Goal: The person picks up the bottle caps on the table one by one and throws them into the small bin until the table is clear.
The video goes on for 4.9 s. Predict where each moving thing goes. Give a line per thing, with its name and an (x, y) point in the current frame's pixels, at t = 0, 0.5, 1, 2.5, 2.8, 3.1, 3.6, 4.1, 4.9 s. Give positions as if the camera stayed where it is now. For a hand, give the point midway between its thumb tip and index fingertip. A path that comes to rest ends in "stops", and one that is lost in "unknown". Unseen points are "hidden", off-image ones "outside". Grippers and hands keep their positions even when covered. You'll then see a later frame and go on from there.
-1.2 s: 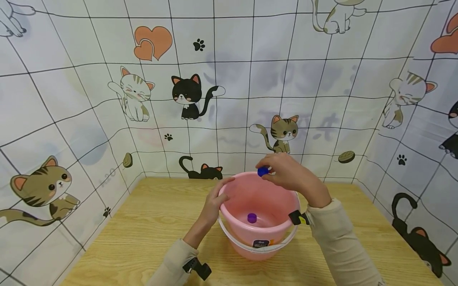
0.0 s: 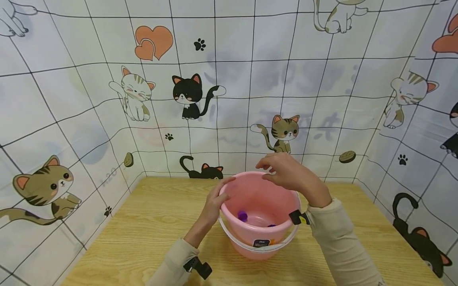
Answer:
right hand: (263, 173) (266, 174) (276, 177) (317, 201) (319, 209) (321, 213) (320, 217) stops

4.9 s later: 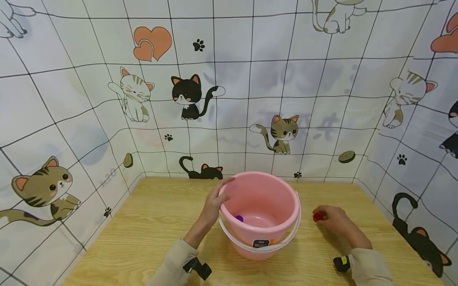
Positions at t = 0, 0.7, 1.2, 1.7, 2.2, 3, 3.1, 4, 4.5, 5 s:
red bottle cap: (318, 217) (318, 217) (317, 216) (318, 214) (317, 212) (317, 208) (317, 207) (316, 202) (313, 199) (309, 192)
right hand: (318, 219) (319, 219) (319, 217) (319, 215) (318, 213) (317, 210) (317, 210) (315, 205) (312, 202) (308, 194)

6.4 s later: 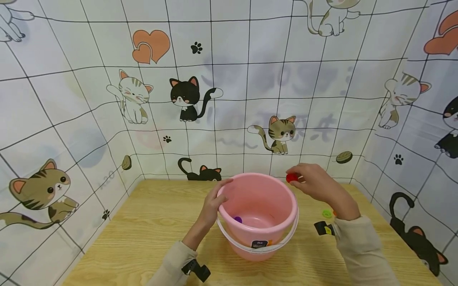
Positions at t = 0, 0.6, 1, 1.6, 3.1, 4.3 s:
red bottle cap: (292, 178) (284, 174) (281, 172) (272, 173) (261, 170) (259, 171)
right hand: (291, 180) (285, 176) (282, 176) (273, 176) (262, 172) (259, 173)

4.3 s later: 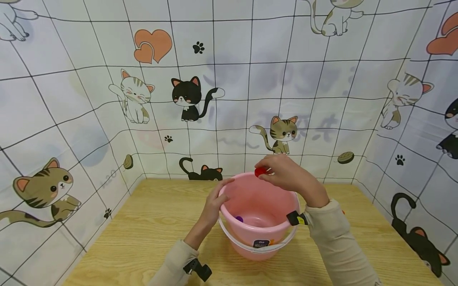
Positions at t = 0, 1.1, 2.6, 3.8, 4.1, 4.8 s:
red bottle cap: (260, 172) (259, 188) (269, 225) stops
right hand: (261, 173) (261, 173) (291, 177) (320, 210) (322, 214) (323, 216)

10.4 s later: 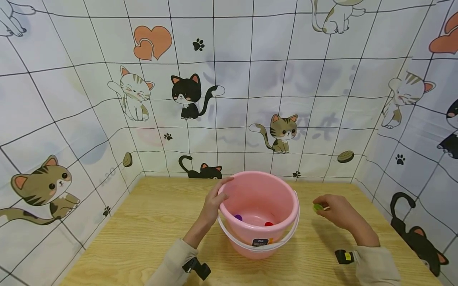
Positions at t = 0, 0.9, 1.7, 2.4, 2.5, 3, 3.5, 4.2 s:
green bottle cap: (318, 207) (317, 204) (316, 201) (315, 199) (315, 199) (313, 188) (305, 179) (290, 168)
right hand: (318, 208) (317, 206) (316, 204) (313, 202) (313, 201) (312, 191) (304, 182) (290, 172)

